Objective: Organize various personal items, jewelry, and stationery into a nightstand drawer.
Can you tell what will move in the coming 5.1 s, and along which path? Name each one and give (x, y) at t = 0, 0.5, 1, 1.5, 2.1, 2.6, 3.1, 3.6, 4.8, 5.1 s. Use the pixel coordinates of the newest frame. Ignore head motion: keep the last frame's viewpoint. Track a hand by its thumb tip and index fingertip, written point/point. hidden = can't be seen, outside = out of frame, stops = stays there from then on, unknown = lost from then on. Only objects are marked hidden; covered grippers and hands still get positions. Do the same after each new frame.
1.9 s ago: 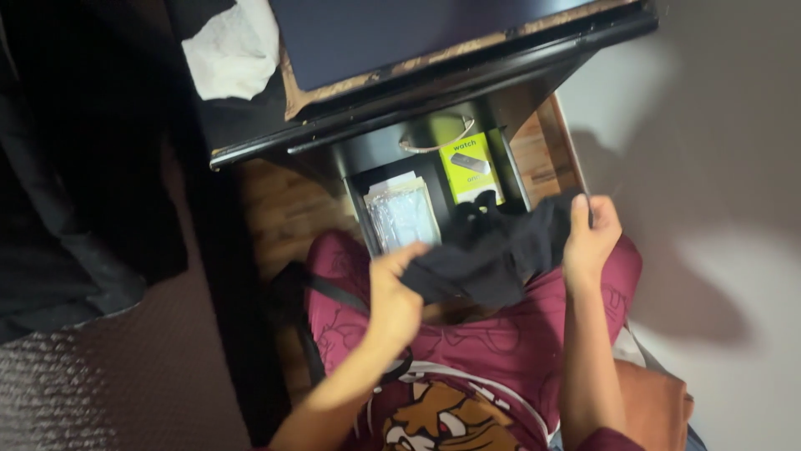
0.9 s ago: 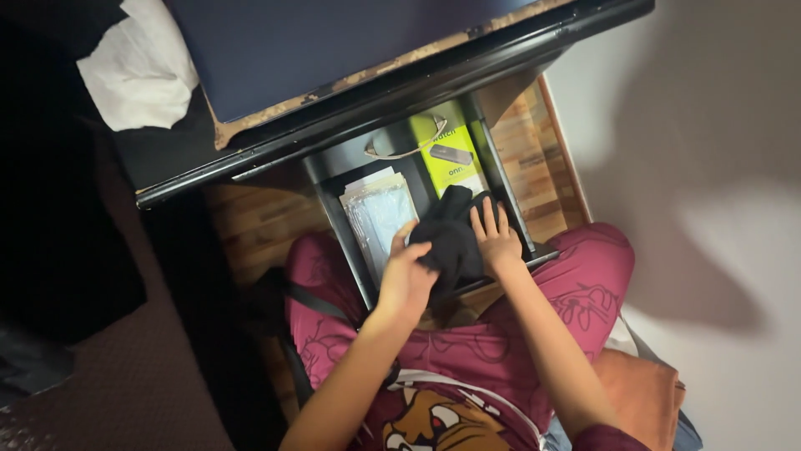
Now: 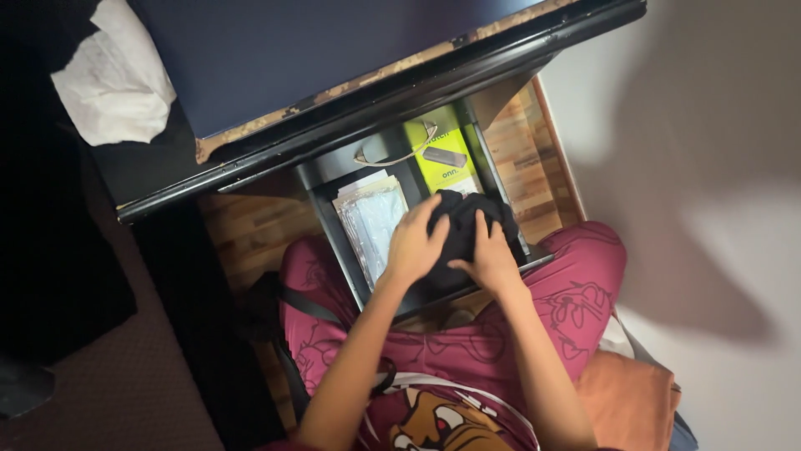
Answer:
black cloth bag: (461, 234) (455, 235) (454, 238) (453, 249) (457, 250) (427, 256) stops
black waist pouch with strap: (260, 304) (260, 304) (260, 304) (260, 304) (260, 304) (251, 338) (274, 332) (252, 326) (324, 339) (321, 371)
left hand: (450, 222)/(442, 198) (448, 271)/(464, 227) (448, 277)/(428, 235) (437, 239)/(413, 249) (325, 290)/(325, 279) (265, 344)/(246, 333) (278, 334)/(278, 328) (283, 372)/(279, 345) (291, 385)/(293, 345) (288, 367)/(279, 355)
right hand: (454, 260)/(481, 209) (481, 258)/(482, 215) (464, 221)/(496, 213) (476, 233)/(499, 215) (477, 238)/(503, 226) (328, 319)/(334, 292) (316, 337)/(317, 309) (347, 294)/(312, 298) (415, 331)/(409, 297) (406, 357)/(426, 328)

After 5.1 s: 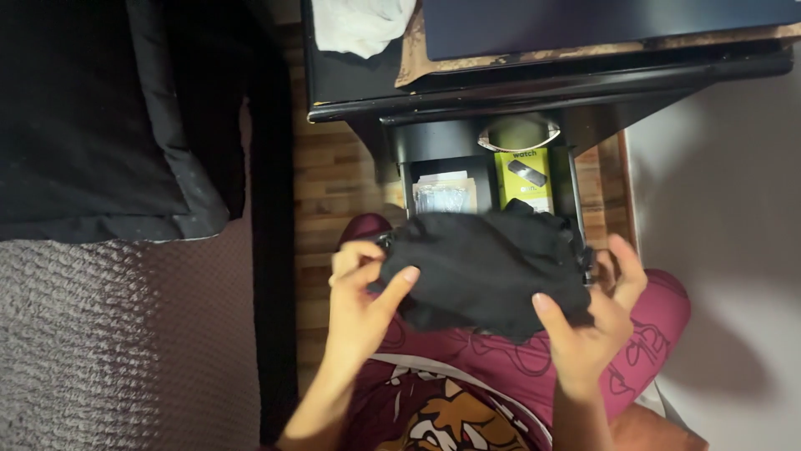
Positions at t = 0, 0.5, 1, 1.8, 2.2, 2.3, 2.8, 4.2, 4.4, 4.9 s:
black waist pouch with strap: (482, 272) (492, 310) (476, 298) (478, 289) (482, 293) (484, 301) (488, 297) (384, 223) (467, 265) (463, 321)
left hand: (417, 282)/(408, 271) (434, 321)/(405, 280) (412, 260)/(386, 231) (426, 327)/(439, 279) (427, 300)/(428, 272) (436, 298)/(428, 276) (465, 250)/(439, 219) (390, 220)/(395, 209) (455, 282)/(460, 274) (424, 336)/(438, 331)
right hand: (534, 293)/(557, 273) (530, 322)/(586, 276) (533, 289)/(531, 246) (516, 354)/(521, 256) (536, 318)/(528, 280) (525, 324)/(522, 286) (479, 326)/(471, 304) (553, 409)/(536, 382) (515, 365)/(512, 334) (483, 280)/(484, 281)

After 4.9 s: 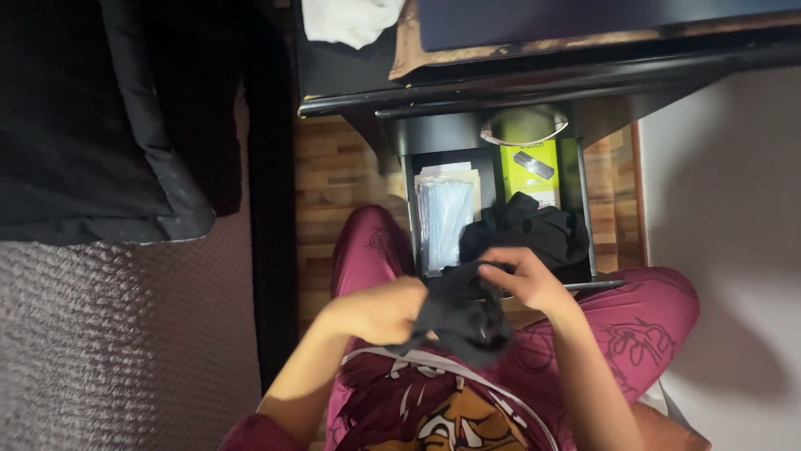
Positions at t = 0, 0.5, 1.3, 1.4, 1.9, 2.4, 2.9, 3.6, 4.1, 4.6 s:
black waist pouch with strap: (463, 316) (372, 235) (379, 240) (379, 238) (400, 243) (396, 242) (397, 243) (435, 292) (471, 318) (436, 277)
left hand: (423, 331)/(437, 327) (376, 219)/(380, 207) (370, 215)/(368, 201) (372, 217)/(370, 202) (396, 222)/(395, 210) (388, 219)/(387, 206) (395, 223)/(394, 214) (460, 324)/(458, 324) (432, 339)/(441, 337) (430, 271)/(431, 268)
right hand: (482, 275)/(483, 276) (516, 347)/(512, 342) (652, 300)/(626, 295) (651, 291)/(619, 290) (683, 305)/(622, 302) (668, 267)/(622, 294) (548, 338)/(576, 230) (461, 328)/(490, 236) (505, 265)/(503, 261) (480, 332)/(493, 258)

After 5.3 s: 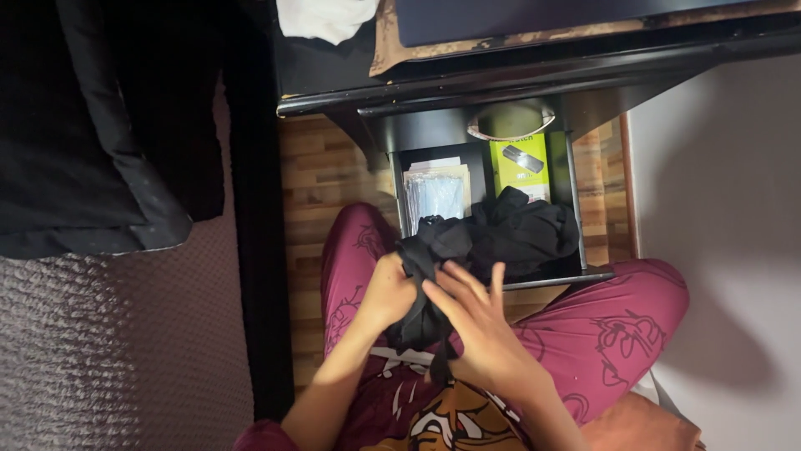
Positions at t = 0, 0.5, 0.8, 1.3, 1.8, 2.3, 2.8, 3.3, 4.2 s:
black waist pouch with strap: (428, 276) (444, 275) (440, 265) (432, 275) (430, 273) (442, 264) (436, 304) (488, 356) (476, 275)
left hand: (429, 274)/(435, 265) (416, 283)/(428, 255) (429, 253)/(434, 234) (411, 246)/(425, 236) (405, 257)/(418, 234) (446, 276)/(444, 251) (438, 326)/(439, 324) (457, 364)/(472, 354) (448, 269)/(427, 220)
right hand: (448, 348)/(430, 280) (459, 360)/(463, 303) (470, 344)/(482, 303) (591, 319)/(534, 313) (637, 300)/(617, 343) (533, 292)/(576, 223) (479, 330)/(464, 286) (512, 334)/(485, 318) (489, 283)/(500, 249)

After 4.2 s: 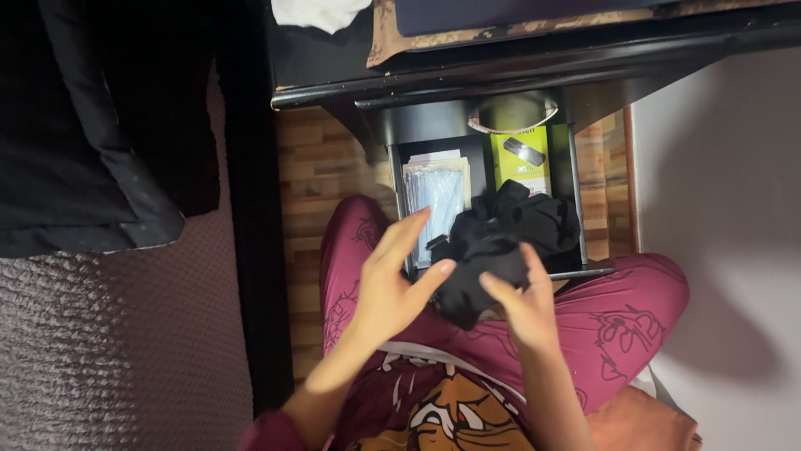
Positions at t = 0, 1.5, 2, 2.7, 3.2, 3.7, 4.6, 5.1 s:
black waist pouch with strap: (478, 269) (479, 160) (460, 152) (444, 154) (441, 158) (441, 158) hidden hidden
black nightstand drawer: (486, 208) (486, 208) (486, 208) (486, 208) (486, 208) (486, 208) (504, 216) hidden
left hand: (449, 265)/(426, 214) (396, 259)/(402, 243) (392, 259)/(401, 250) (399, 272)/(406, 260) (401, 273)/(407, 261) (397, 276)/(402, 265) outside outside
right hand: (491, 277)/(503, 242) (487, 159)/(479, 154) (462, 156)/(468, 170) (454, 167)/(479, 139) (446, 180)/(458, 152) (430, 274)/(434, 222) (491, 257)/(505, 233) unknown

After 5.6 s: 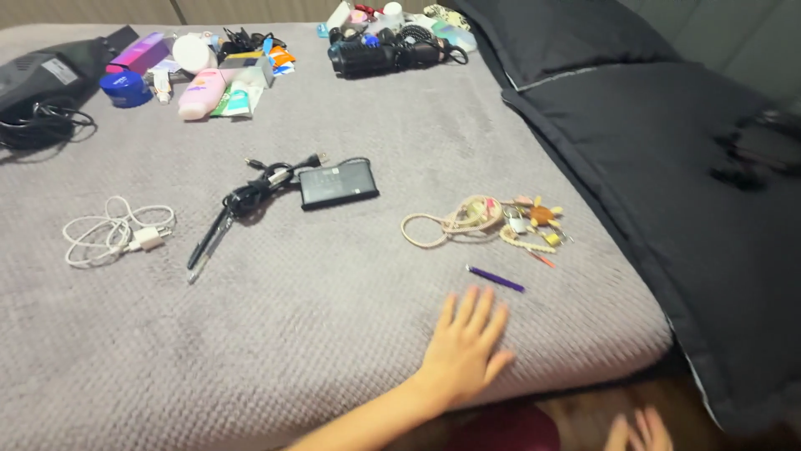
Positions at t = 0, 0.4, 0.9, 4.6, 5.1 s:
small brown turtle figurine: (541, 215) (510, 197) (562, 197) outside outside
left hand: (508, 352)/(499, 302) (478, 339)/(504, 303) (471, 329)/(499, 292) unknown
right hand: (621, 418)/(648, 416) (505, 198)/(511, 173) (541, 196)/(550, 182) outside outside

